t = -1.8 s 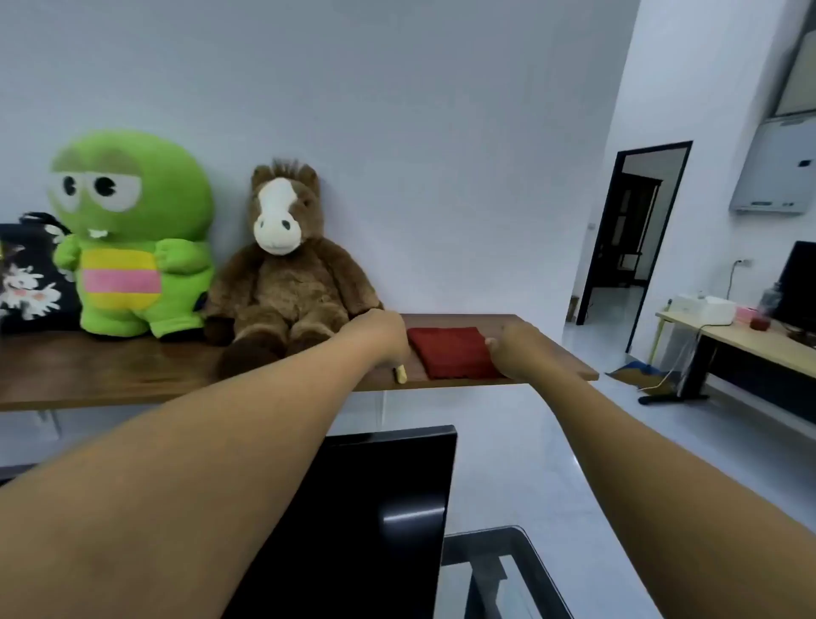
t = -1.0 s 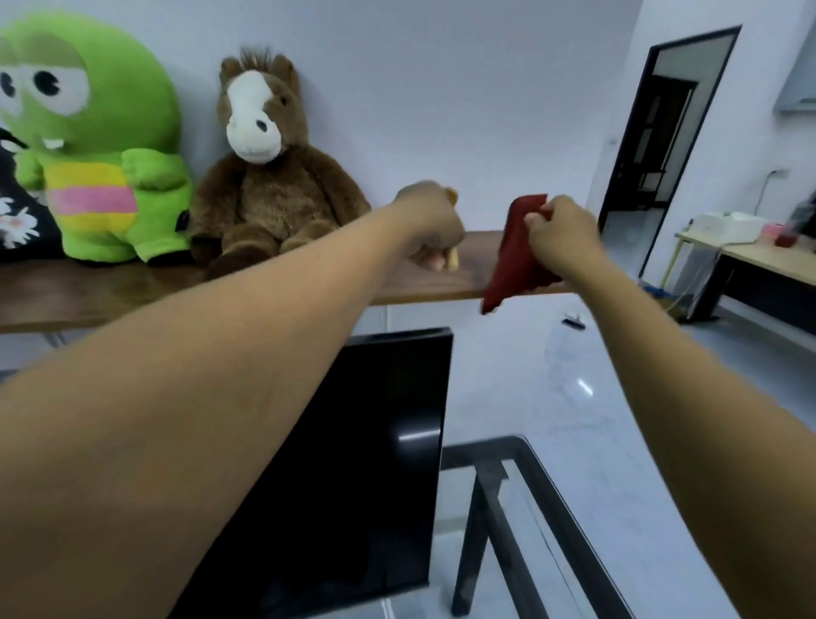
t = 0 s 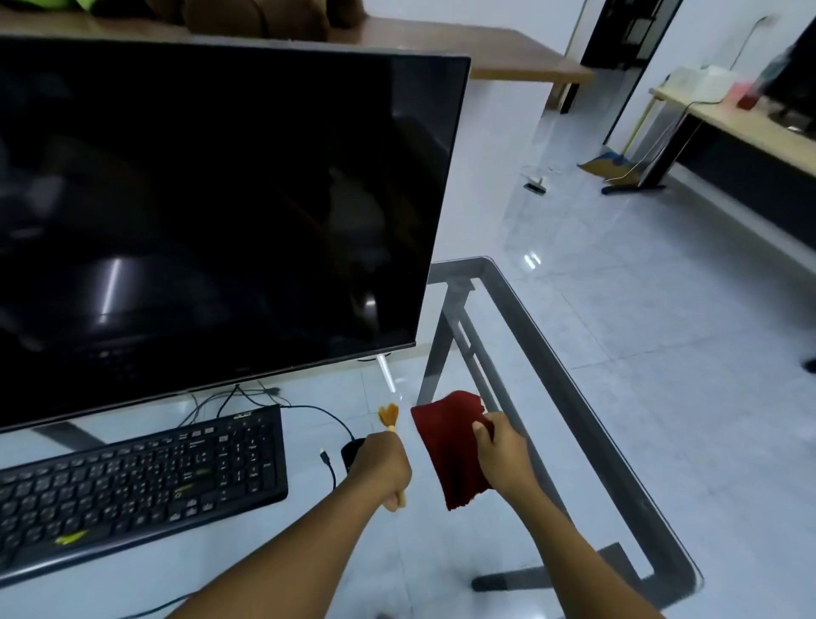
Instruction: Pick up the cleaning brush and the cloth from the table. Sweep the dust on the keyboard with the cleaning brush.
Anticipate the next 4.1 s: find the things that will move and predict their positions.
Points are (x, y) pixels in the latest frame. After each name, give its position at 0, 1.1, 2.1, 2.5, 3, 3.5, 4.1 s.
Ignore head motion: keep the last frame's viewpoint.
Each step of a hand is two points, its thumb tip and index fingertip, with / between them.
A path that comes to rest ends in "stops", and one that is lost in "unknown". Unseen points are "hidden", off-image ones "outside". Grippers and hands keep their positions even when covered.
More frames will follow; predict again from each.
small cleaning brush with yellow handle: (394, 449) (258, 400) outside outside outside outside outside
red cloth: (453, 444) (479, 442) stops
left hand: (402, 476)/(400, 485) (117, 449)/(126, 435) outside outside outside outside outside
right hand: (480, 419)/(480, 421) (284, 418)/(272, 411) (6, 517)/outside (7, 482)/outside outside outside outside

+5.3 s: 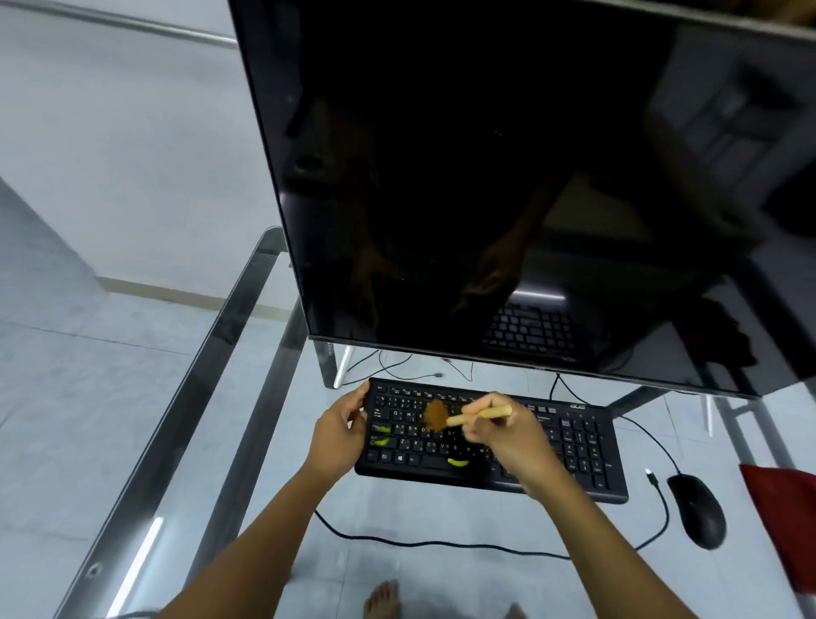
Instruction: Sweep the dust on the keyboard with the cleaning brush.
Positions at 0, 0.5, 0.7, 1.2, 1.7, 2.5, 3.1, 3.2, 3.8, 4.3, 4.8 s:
small cleaning brush with yellow handle: (468, 417) (508, 416) (516, 422) (534, 446) (542, 435) (661, 435) (634, 479) (669, 475) (609, 426) (619, 435) (648, 484)
left hand: (359, 412)/(367, 381) (358, 415)/(366, 384) (368, 395)/(378, 367) (464, 411)/(465, 379) (475, 414)/(475, 376) (542, 439)/(530, 390) (539, 438)/(531, 389) (540, 439)/(532, 390) (534, 435)/(531, 390) (529, 422)/(519, 385) (538, 483)/(505, 394)
right hand: (483, 417)/(471, 418) (517, 418)/(509, 418) (526, 422)/(519, 423) (541, 440)/(538, 441) (549, 425)/(546, 431) (663, 433)/(657, 436) (650, 472)/(642, 476) (674, 473)/(668, 472) (623, 416)/(617, 422) (635, 421)/(628, 428) (656, 476)/(650, 480)

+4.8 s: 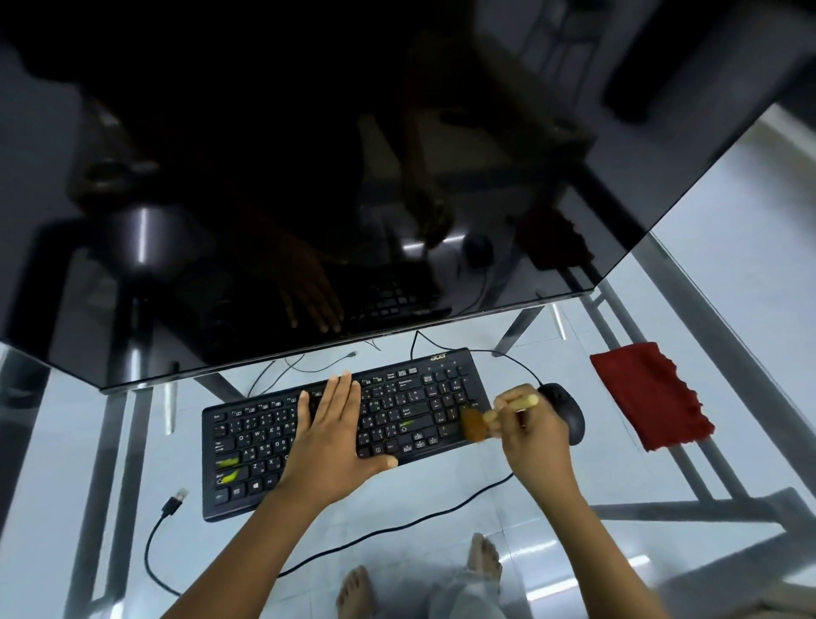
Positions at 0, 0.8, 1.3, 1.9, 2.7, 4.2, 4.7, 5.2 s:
small cleaning brush with yellow handle: (498, 413) (412, 368) (392, 402) (350, 401) (286, 457) (210, 424) (248, 436) (253, 480)
left hand: (400, 453)/(353, 374) (358, 466)/(304, 403) (357, 468)/(304, 413) (315, 468)/(263, 416) (266, 505)/(194, 442) (258, 505)/(179, 444) (257, 507)/(182, 445) (262, 507)/(186, 444)
right hand: (504, 403)/(498, 409) (415, 372)/(406, 380) (395, 404)/(384, 412) (371, 390)/(359, 399) (281, 466)/(271, 469) (220, 419)/(210, 428) (259, 422)/(250, 432) (253, 480)/(241, 490)

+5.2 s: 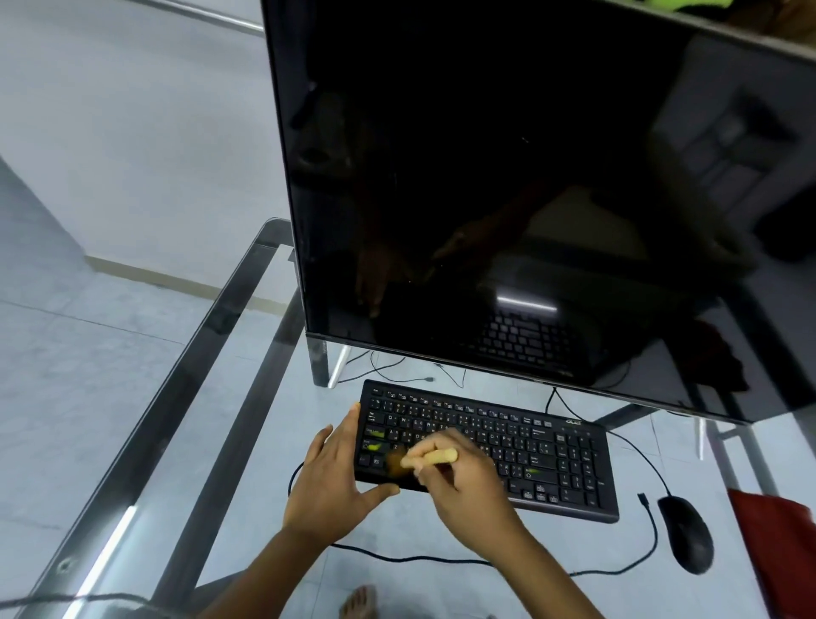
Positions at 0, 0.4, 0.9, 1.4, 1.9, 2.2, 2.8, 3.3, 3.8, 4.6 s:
small cleaning brush with yellow handle: (421, 459) (432, 469) (432, 427) (417, 398) (470, 416) (506, 414) (516, 427) (529, 463) (523, 459) (551, 451)
left hand: (403, 486)/(360, 404) (401, 483)/(360, 403) (404, 483)/(362, 403) (403, 481)/(361, 403) (401, 481)/(360, 403) (441, 471)/(401, 393) (469, 493)/(449, 418) (470, 494)/(449, 418) (480, 497)/(453, 415) (517, 499)/(490, 402)
right hand: (420, 459)/(409, 464) (446, 464)/(438, 469) (446, 413)/(437, 417) (420, 395)/(408, 396) (474, 412)/(465, 415) (508, 413)/(499, 415) (516, 430)/(512, 422) (532, 453)/(526, 455) (528, 448)/(519, 450) (550, 449)/(555, 449)

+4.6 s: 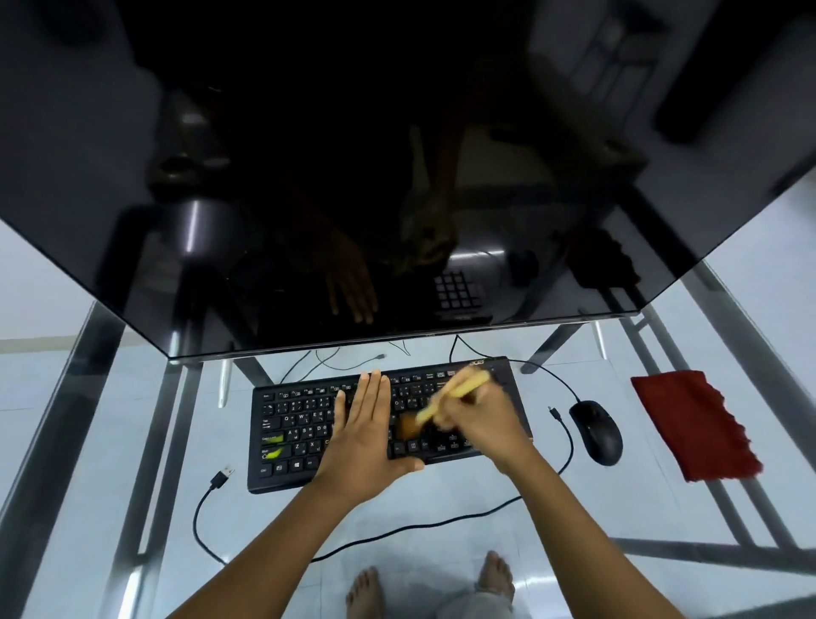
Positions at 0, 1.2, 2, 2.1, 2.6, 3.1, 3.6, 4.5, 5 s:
small cleaning brush with yellow handle: (442, 402) (516, 368) (531, 413) (538, 415) (534, 415) (513, 370) (544, 395) (443, 391) (426, 440)
left hand: (427, 457)/(381, 371) (445, 454)/(430, 386) (452, 455)/(422, 391) (450, 455)/(425, 386) (449, 455)/(424, 384) (448, 454)/(424, 384) (448, 454)/(422, 390) (430, 455)/(395, 383) (412, 471)/(376, 387)
right hand: (443, 400)/(444, 399) (521, 364)/(512, 368) (534, 407)/(528, 415) (546, 412)/(534, 414) (545, 400)/(538, 405) (519, 367)/(512, 368) (549, 386)/(544, 392) (456, 380)/(449, 383) (439, 425)/(427, 433)

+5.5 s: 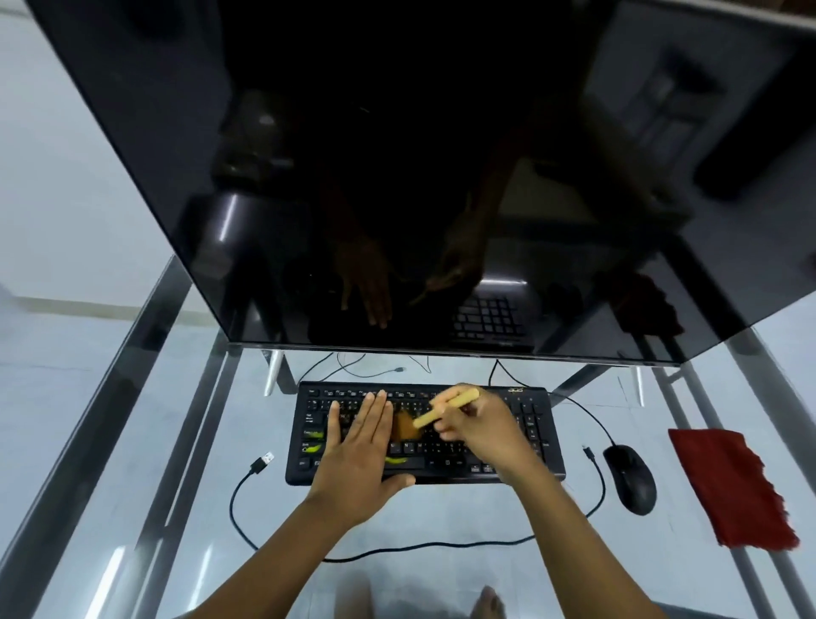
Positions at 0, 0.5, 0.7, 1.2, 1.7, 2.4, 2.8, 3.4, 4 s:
small cleaning brush with yellow handle: (436, 412) (421, 421) (409, 418) (390, 430) (376, 438) (364, 381) (325, 396) (396, 393) (371, 442)
left hand: (413, 478)/(381, 412) (404, 473)/(365, 396) (361, 473)/(311, 386) (340, 489)/(298, 401) (337, 489)/(295, 404) (331, 475)/(294, 405) stops
right hand: (444, 405)/(437, 408) (428, 414)/(422, 414) (418, 422)/(405, 420) (391, 434)/(374, 432) (379, 446)/(361, 444) (361, 376)/(356, 378) (329, 384)/(322, 388) (396, 394)/(385, 396) (375, 434)/(367, 443)

